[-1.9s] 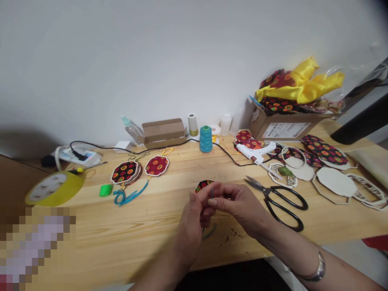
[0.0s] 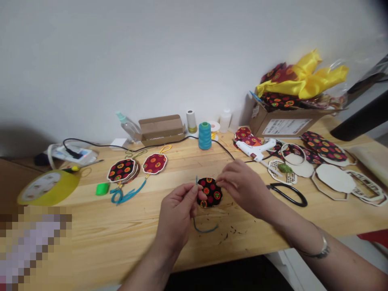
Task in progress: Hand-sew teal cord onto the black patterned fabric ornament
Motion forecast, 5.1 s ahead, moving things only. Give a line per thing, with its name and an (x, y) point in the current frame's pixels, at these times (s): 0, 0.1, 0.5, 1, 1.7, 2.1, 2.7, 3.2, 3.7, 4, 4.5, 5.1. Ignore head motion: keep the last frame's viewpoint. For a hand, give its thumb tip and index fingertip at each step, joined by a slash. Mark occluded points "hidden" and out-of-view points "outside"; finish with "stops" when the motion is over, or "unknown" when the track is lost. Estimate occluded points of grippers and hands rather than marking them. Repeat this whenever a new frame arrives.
short teal cord: (196, 225) (195, 225) (194, 226) (195, 220) (202, 214) (205, 207) (203, 207) (203, 208) (202, 206) (207, 209) (210, 209) (219, 176)
black patterned fabric ornament: (209, 192) (209, 192) (205, 193) (212, 188) (214, 193) (213, 191) (210, 189) (209, 190) (211, 187) (216, 187) stops
left hand: (200, 186)/(202, 188) (198, 185)/(199, 186) (197, 184)/(198, 186) (193, 180)/(195, 182) (201, 173)/(205, 176) (205, 169)/(210, 173) (203, 170)/(210, 171) (202, 170)/(207, 169) (201, 172)/(206, 169) (210, 178)/(213, 177) (214, 181)/(220, 180) (214, 182)/(221, 180)
right hand: (220, 182)/(218, 185) (217, 192)/(215, 194) (209, 198)/(209, 198) (216, 177)/(216, 182) (216, 170)/(219, 177) (214, 174)/(212, 180) (212, 182)/(209, 189) (212, 183)/(208, 191) (216, 176)/(209, 178) (212, 176)/(207, 173) (212, 178)/(213, 181) (223, 163)/(226, 168)

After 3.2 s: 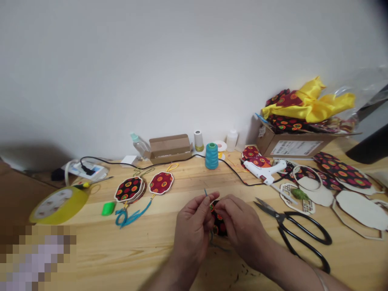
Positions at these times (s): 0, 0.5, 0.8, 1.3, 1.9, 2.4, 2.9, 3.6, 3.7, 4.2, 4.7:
short teal cord: (212, 241) (211, 238) (216, 242) (220, 243) (228, 203) (231, 196) (220, 227) (223, 217) (229, 214) (234, 241) (231, 255)
left hand: (211, 196)/(216, 194) (210, 197)/(215, 194) (219, 205)/(223, 203) (223, 208)/(230, 207) (223, 209)/(230, 207) (225, 208)/(233, 216) (220, 204)/(226, 214) (209, 198)/(205, 186) (202, 200)/(193, 179) (232, 234)/(251, 254) (229, 226)/(235, 234)
right hand: (221, 211)/(217, 219) (225, 203)/(218, 205) (221, 203)/(216, 199) (221, 205)/(222, 208) (233, 190)/(236, 195) (244, 182)/(246, 186) (238, 254)/(226, 268) (250, 253)/(247, 270) (255, 227)/(254, 237) (251, 246)/(242, 266) (239, 286)/(252, 281)

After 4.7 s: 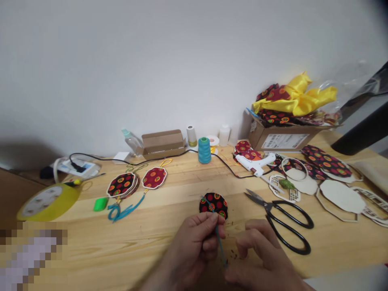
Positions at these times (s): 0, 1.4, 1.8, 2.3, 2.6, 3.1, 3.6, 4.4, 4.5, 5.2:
black-handled scissors: (279, 215) (279, 215) (274, 214) (273, 211) (273, 222) (235, 204) (227, 201) (227, 200) (228, 201) (283, 217)
short teal cord: (219, 241) (205, 239) (208, 231) stops
left hand: (218, 214)/(223, 222) (207, 198)/(209, 202) (206, 198)/(209, 203) (205, 198)/(208, 203) (206, 198)/(209, 204) (207, 199)/(209, 205) (208, 200)/(212, 206) (210, 200)/(212, 207) (209, 200)/(211, 207) (205, 198)/(208, 203)
right hand: (226, 268)/(238, 263) (249, 261)/(234, 250) (288, 222)/(277, 206) (282, 220)/(276, 207) (263, 231)/(254, 214) (228, 202)/(240, 229) (221, 201)/(236, 223) (222, 206)/(236, 223) (222, 207)/(236, 221) (285, 220)/(291, 223)

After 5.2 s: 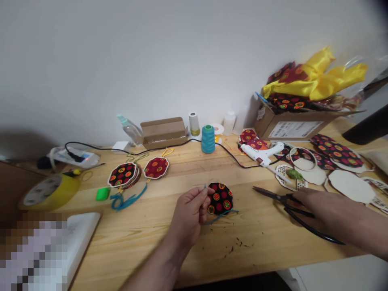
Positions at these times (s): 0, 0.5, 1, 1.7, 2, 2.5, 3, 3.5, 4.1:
short teal cord: (214, 219) (215, 220) (216, 218) (217, 217) (217, 217) (217, 218) (217, 218) (218, 189) (221, 173)
left hand: (210, 188)/(213, 193) (211, 188)/(215, 193) (218, 192)/(217, 207) (213, 191)/(217, 203) (216, 193)/(221, 201) (215, 193)/(216, 208) (216, 193)/(218, 210) (213, 191)/(221, 195) (213, 192)/(218, 194)
right hand: (292, 209)/(297, 212) (258, 197)/(255, 202) (211, 193)/(207, 187) (210, 186)/(215, 194) (211, 186)/(216, 193) (213, 192)/(211, 197) (212, 189)/(216, 194) (219, 173)/(221, 178) (233, 144)/(239, 152)

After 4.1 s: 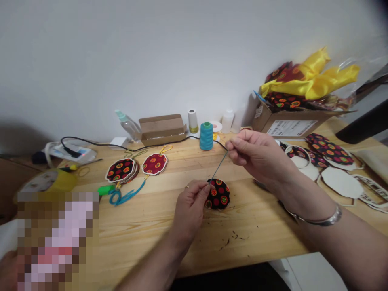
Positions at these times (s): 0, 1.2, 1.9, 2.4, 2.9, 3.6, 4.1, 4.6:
short teal cord: (218, 168) hidden (208, 211) (209, 212) (205, 219) stops
left hand: (210, 186)/(215, 189) (204, 182)/(216, 190) (209, 184)/(210, 184) (207, 185)/(210, 184) (202, 182)/(205, 183) (198, 180)/(201, 182) stops
right hand: (230, 139)/(235, 147) (213, 181)/(212, 189) (228, 267)/(217, 268) (227, 270)/(214, 267) (223, 270)/(218, 273) (207, 174)/(210, 177) (204, 178)/(209, 179) (221, 137)/(222, 141)

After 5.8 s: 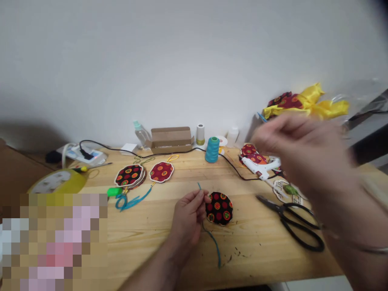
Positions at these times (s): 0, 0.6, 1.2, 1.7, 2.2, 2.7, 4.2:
short teal cord: (207, 231) (213, 231) stops
left hand: (207, 191)/(208, 194) (214, 193)/(216, 195) (215, 193)/(218, 194) (215, 194)/(219, 195) (216, 194)/(219, 196) (214, 192)/(216, 192) (214, 194)/(215, 197)
right hand: (254, 141)/(253, 139) (223, 191)/(225, 186) (220, 196)/(221, 196) (219, 197)/(222, 197) (218, 198)/(220, 197) (219, 196)/(217, 193) (223, 184)/(218, 187)

